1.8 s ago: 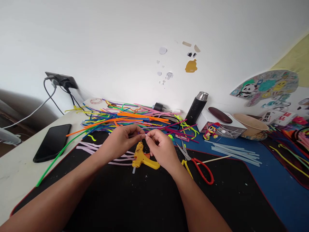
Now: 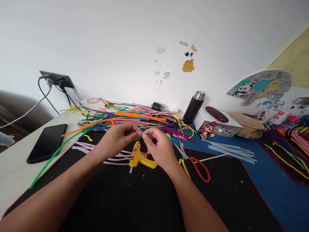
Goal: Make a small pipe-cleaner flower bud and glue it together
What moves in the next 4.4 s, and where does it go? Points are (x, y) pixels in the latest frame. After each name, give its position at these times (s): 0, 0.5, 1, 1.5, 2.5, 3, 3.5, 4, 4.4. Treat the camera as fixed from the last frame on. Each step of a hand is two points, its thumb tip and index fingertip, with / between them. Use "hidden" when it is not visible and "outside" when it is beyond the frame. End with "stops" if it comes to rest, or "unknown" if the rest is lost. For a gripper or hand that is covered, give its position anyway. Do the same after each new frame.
light pink pipe cleaner with coiled end: (143, 133) (143, 135) (143, 135) (144, 135) (141, 137) (140, 139) (141, 137) stops
left hand: (144, 132)/(140, 138) (143, 135)/(140, 139) (140, 134)/(137, 138) (142, 139)/(138, 144) (139, 135)/(136, 140) (139, 138)/(138, 140) (142, 137)/(137, 140) (143, 135)/(140, 139) (142, 137)/(138, 140)
right hand: (144, 134)/(144, 138) (144, 133)/(146, 138) (143, 134)/(145, 140) (144, 133)/(146, 139) (142, 138)/(144, 142) (142, 141)/(142, 145) (142, 137)/(142, 140) (143, 134)/(144, 138) (143, 134)/(144, 138)

